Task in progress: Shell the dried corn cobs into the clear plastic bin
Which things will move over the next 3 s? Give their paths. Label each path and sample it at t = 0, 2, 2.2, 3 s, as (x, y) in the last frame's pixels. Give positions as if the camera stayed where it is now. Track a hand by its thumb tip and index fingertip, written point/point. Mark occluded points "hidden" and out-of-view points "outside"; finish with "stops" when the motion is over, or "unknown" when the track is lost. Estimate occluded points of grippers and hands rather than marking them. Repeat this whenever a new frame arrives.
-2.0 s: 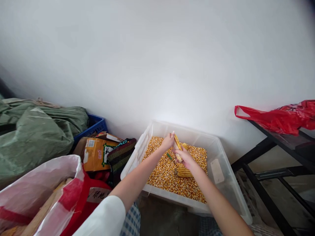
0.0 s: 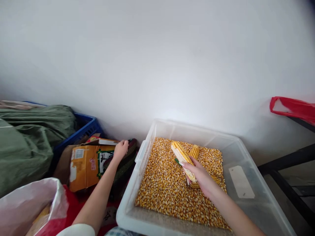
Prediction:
partly shelled yellow corn cob: (184, 161) (190, 149) (192, 149) (193, 146)
left hand: (126, 141)/(128, 146) (184, 131)/(188, 137) (187, 133)/(188, 136) (185, 128)/(191, 128)
right hand: (182, 162)/(182, 158) (188, 163)/(190, 149) (189, 163)/(190, 152) (190, 159)/(193, 147)

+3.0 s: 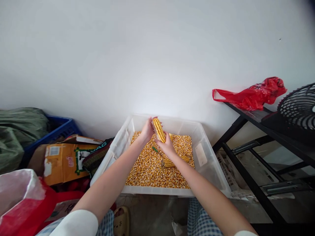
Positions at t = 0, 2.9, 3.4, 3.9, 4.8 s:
partly shelled yellow corn cob: (159, 130) (153, 135) (156, 138) (156, 140) (158, 154)
left hand: (151, 117)/(158, 117) (155, 119)/(153, 120) (150, 116)/(152, 120) (157, 115)/(159, 125) (181, 148)/(178, 149)
right hand: (156, 140)/(160, 132) (157, 125)/(151, 132) (168, 123)/(156, 129) (193, 113)/(181, 107) (188, 115)/(179, 116)

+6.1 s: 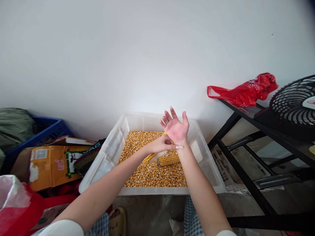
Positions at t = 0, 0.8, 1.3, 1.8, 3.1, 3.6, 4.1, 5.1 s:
partly shelled yellow corn cob: (156, 156) (156, 156) (157, 155) (156, 154) (145, 143) (156, 134) (167, 125) (171, 132)
left hand: (180, 149)/(174, 149) (180, 143)/(176, 147) (177, 137)/(172, 146) (177, 137)/(175, 141) (147, 119)/(151, 127) unknown
right hand: (186, 111)/(171, 108) (182, 111)/(168, 109) (181, 112)/(166, 110) (180, 112)/(165, 110) (194, 117)/(182, 111) (155, 127)/(148, 135) (176, 118)/(164, 119) (188, 125)/(182, 124)

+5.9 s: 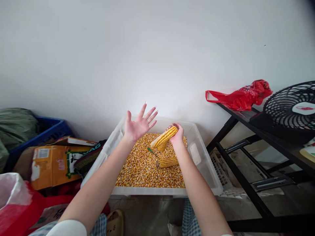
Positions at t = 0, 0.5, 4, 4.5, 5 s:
partly shelled yellow corn cob: (164, 138) (162, 138) (128, 116) (138, 148) (147, 132)
left hand: (131, 109)/(148, 104) (146, 116)/(156, 111) (138, 118)/(136, 113) (131, 162)/(137, 124) unknown
right hand: (177, 124)/(174, 125) (174, 120)/(173, 127) (159, 80)/(146, 72) (163, 74)/(146, 65) (163, 86)/(147, 79)

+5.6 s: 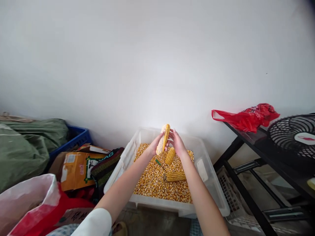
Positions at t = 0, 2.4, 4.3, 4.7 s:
partly shelled yellow corn cob: (163, 138) (164, 154) (174, 155) (171, 156)
right hand: (174, 131)/(169, 130) (171, 144)/(169, 141) (183, 142)/(181, 146) (181, 141)/(180, 146)

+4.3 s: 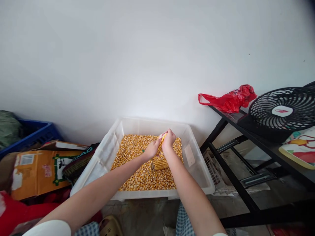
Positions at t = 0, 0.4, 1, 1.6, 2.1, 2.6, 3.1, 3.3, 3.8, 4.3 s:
partly shelled yellow corn cob: (160, 143) (157, 144) (163, 142) (160, 142) (158, 137) (157, 141) (158, 137) (156, 138) (152, 131) (152, 138)
right hand: (169, 129)/(167, 133) (167, 127)/(166, 133) (173, 128)/(170, 133) (174, 127)/(172, 132) (170, 121)/(164, 127) (172, 124)/(167, 129) (170, 119)/(165, 127) (174, 122)/(168, 128) (162, 130)/(161, 131) (155, 124)/(153, 124)

